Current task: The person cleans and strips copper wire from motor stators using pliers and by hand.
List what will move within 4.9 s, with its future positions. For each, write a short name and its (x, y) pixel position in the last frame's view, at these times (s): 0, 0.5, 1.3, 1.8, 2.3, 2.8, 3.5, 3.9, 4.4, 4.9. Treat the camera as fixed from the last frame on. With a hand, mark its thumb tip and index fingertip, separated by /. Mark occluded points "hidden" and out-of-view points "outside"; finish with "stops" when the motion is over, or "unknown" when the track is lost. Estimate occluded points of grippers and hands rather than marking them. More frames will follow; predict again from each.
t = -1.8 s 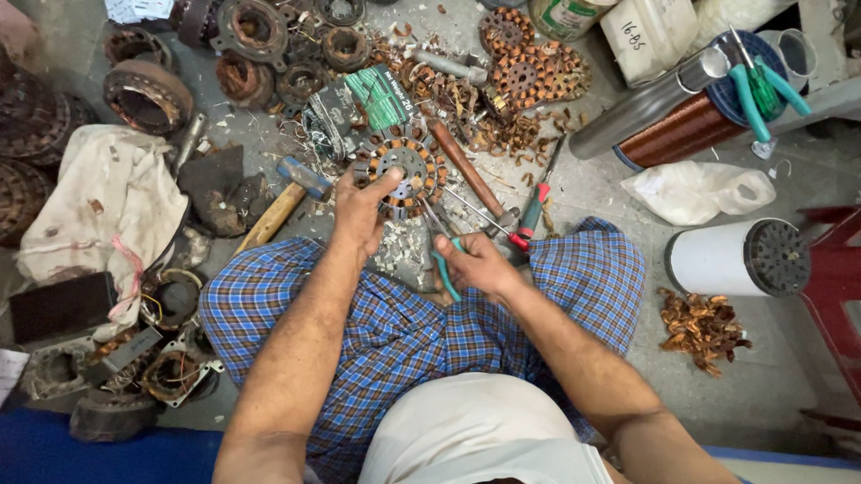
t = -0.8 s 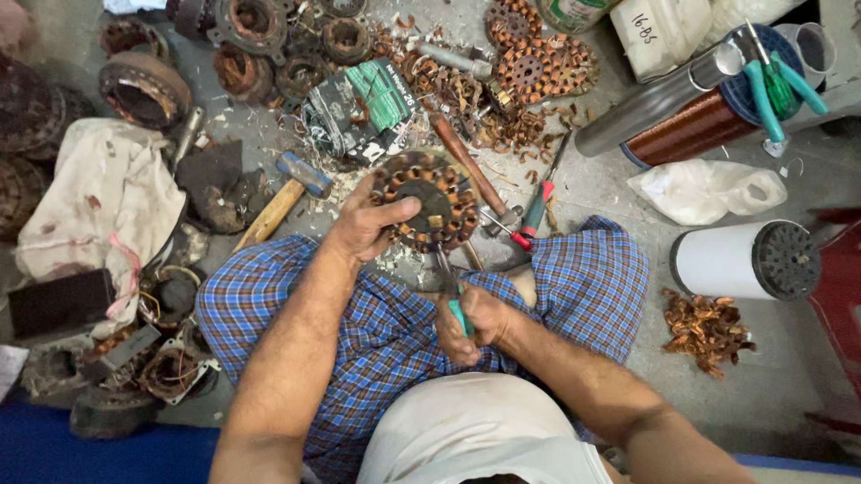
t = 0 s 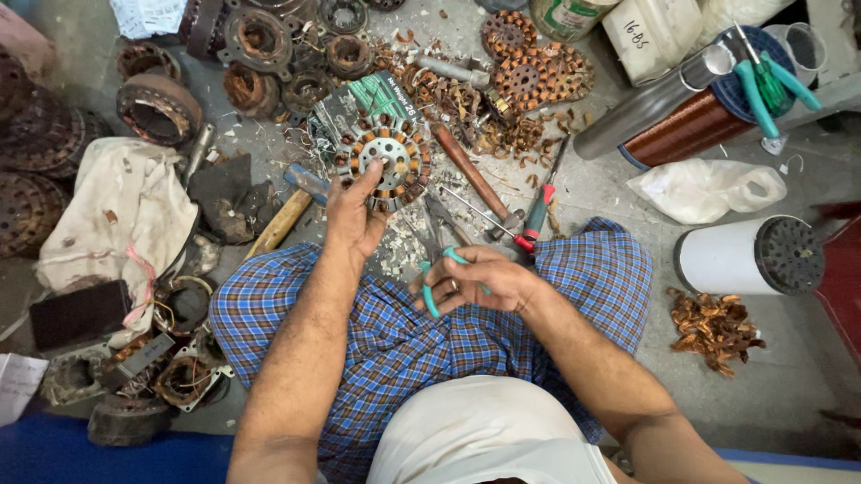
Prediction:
round motor stator with copper coils: (383, 163) (391, 166) (371, 158) (390, 161) (397, 167) (396, 166) (389, 167) (389, 164) (404, 167) (395, 163)
teal-handled long-nose pliers: (441, 262) (434, 245) (456, 234) (461, 227) (449, 250) (437, 249) (426, 254) (458, 232) (454, 248) (441, 258)
left hand: (376, 166)/(353, 157) (386, 169)/(372, 154) (356, 156)/(367, 148) (390, 170)/(346, 162) (389, 171)/(381, 150) (389, 173)/(375, 149) (382, 170)/(361, 157) (382, 164)/(364, 149) (395, 173)/(376, 152) (384, 168)/(372, 151)
right hand: (448, 261)/(429, 284) (432, 247)/(436, 276) (444, 253)/(441, 259) (455, 242)/(468, 255) (459, 260)/(446, 285) (448, 247)/(447, 281) (431, 261)/(414, 275) (457, 252)/(456, 259) (463, 240)/(460, 279) (455, 245)/(431, 275)

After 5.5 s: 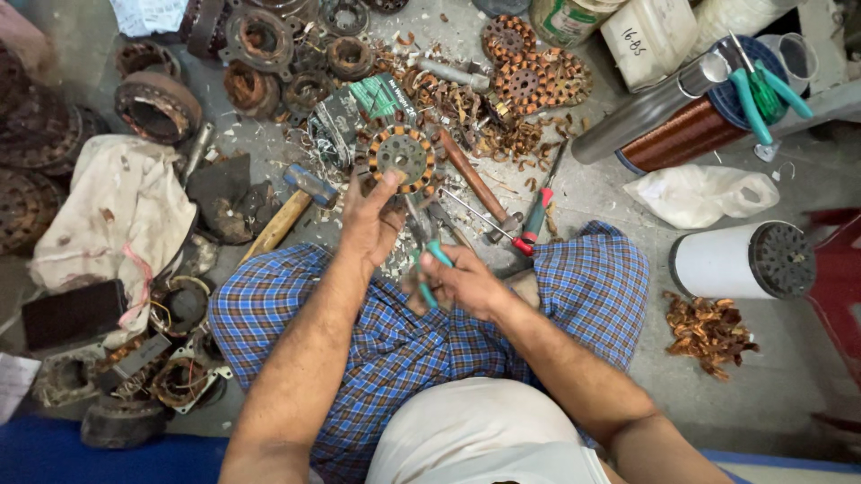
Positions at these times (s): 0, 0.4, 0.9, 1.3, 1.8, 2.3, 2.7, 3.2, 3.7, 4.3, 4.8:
round motor stator with copper coils: (400, 161) (388, 162) (396, 169) (399, 162) (379, 156) (387, 158) (401, 166) (411, 181) (396, 179) stops
teal-handled long-nose pliers: (428, 249) (442, 261) (445, 249) (472, 213) (456, 225) (454, 224) (449, 229) (453, 253) (556, 174) (460, 235) (458, 239)
left hand: (392, 178)/(365, 166) (381, 171)/(361, 164) (389, 177)/(370, 156) (357, 166)/(390, 139) (359, 159)/(363, 148) (391, 169)/(381, 138) (400, 179)/(387, 146) (409, 208)/(384, 167) (402, 185)/(375, 167) (392, 178)/(363, 160) (396, 180)/(362, 160)
right hand: (428, 258)/(420, 274) (457, 247)/(433, 275) (436, 261)/(449, 279) (463, 227)/(479, 214) (452, 241)/(443, 245) (443, 234)/(455, 255) (448, 229)/(442, 255) (456, 241)/(460, 275) (549, 194)/(557, 186) (458, 251)/(462, 261) (452, 255)/(459, 263)

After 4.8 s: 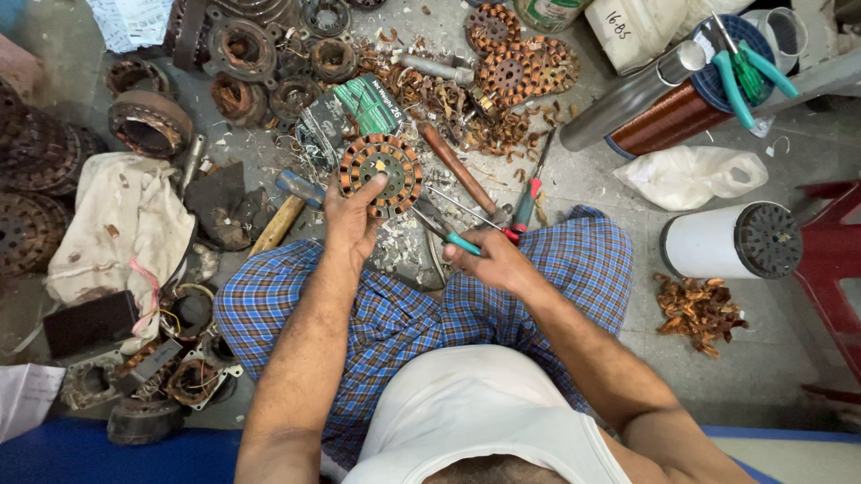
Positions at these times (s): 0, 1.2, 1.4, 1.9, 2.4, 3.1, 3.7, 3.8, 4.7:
round motor stator with copper coils: (381, 176) (388, 178) (394, 185) (386, 191) (382, 177) (390, 178) (402, 176) (402, 179) (390, 181)
teal-handled long-nose pliers: (451, 235) (436, 244) (443, 239) (542, 168) (479, 219) (456, 236) (455, 252) (449, 259) (546, 179)
left hand: (384, 181)/(350, 163) (391, 185)/(373, 160) (401, 194)/(367, 168) (393, 191)/(348, 177) (386, 184)/(340, 174) (397, 187)/(363, 162) (401, 191)/(382, 159) (400, 195)/(382, 162) (392, 184)/(363, 170)
right hand: (445, 251)/(453, 259) (452, 238)/(440, 262) (438, 256)/(448, 265) (541, 191)/(542, 179) (478, 234)/(475, 239) (447, 246)/(457, 260) (466, 241)/(450, 268) (464, 247)/(448, 272) (545, 188)/(559, 184)

